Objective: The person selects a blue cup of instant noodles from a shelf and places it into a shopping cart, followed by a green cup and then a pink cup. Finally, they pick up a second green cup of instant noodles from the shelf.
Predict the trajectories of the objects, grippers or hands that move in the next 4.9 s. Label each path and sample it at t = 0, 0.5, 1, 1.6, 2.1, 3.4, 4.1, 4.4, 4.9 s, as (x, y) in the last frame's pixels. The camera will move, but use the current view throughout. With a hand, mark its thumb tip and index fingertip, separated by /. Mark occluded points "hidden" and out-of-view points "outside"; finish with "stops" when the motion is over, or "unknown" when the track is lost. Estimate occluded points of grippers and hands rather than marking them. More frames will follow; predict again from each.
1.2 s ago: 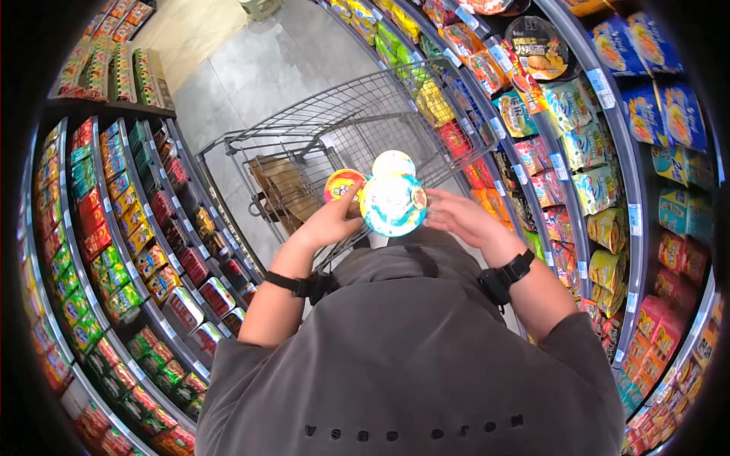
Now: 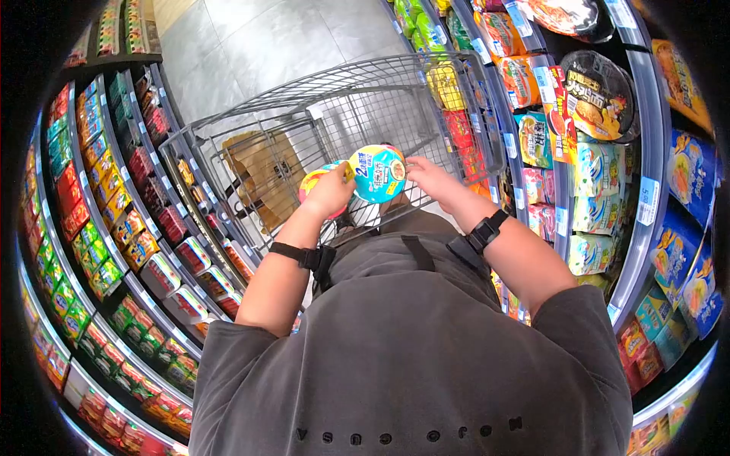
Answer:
pink instant noodle cup: (319, 188) (326, 194) (317, 206) (249, 297) (286, 337) (559, 380) (594, 388) (609, 377) (608, 366)
left hand: (353, 183)/(344, 164) (304, 185)/(300, 169) (300, 208)/(296, 191) (234, 334)/(206, 287) (286, 362)/(246, 290) (530, 386)/(570, 375) (570, 395)/(609, 375) (593, 380)/(631, 364) (598, 367)/(622, 357)
right hand: (405, 176)/(403, 162) (357, 208)/(351, 207) (332, 218)/(332, 208) (294, 295)/(276, 277) (335, 391)/(315, 333) (529, 412)/(552, 386) (556, 421)/(582, 399) (573, 411)/(598, 388) (579, 402)/(601, 378)

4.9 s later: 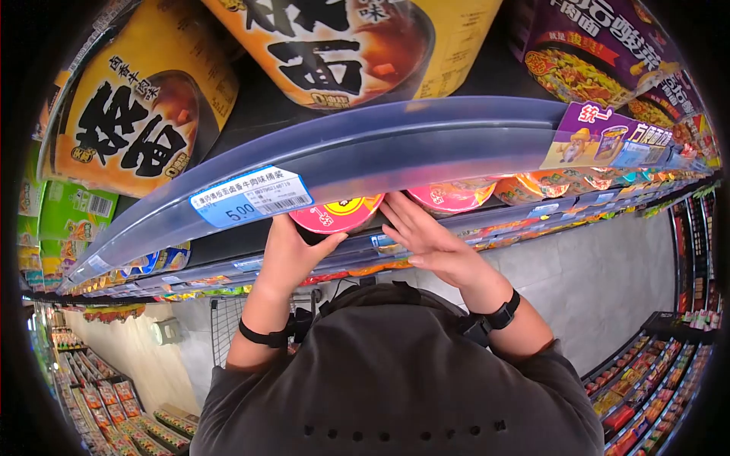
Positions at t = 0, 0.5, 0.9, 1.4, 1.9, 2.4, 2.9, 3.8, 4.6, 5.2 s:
pink instant noodle cup: (335, 210) (340, 192) (340, 192) (340, 192) (340, 192) (340, 192) (340, 192) hidden hidden hidden
teal noodle cup with teal and yellow lid: (261, 377) (261, 377) (261, 377) (261, 377) (261, 377) (261, 377) (261, 377) (262, 377) (254, 408) (249, 451)
left hand: (343, 234)/(305, 192) (333, 256)/(281, 207) (332, 322)/(310, 296) (280, 383)/(256, 367) (248, 450)/(228, 445) outside (249, 453)/(239, 447) (258, 396)/(256, 390) (242, 427)/(235, 417) outside
right hand: (414, 263)/(392, 190) (458, 297)/(431, 229) (462, 332)/(435, 293) (397, 357)/(371, 337) (288, 424)/(276, 414) (255, 444)/(253, 438) (257, 424)/(256, 421) (252, 372)/(256, 371) (249, 400)/(255, 401) (234, 440)/(240, 447)

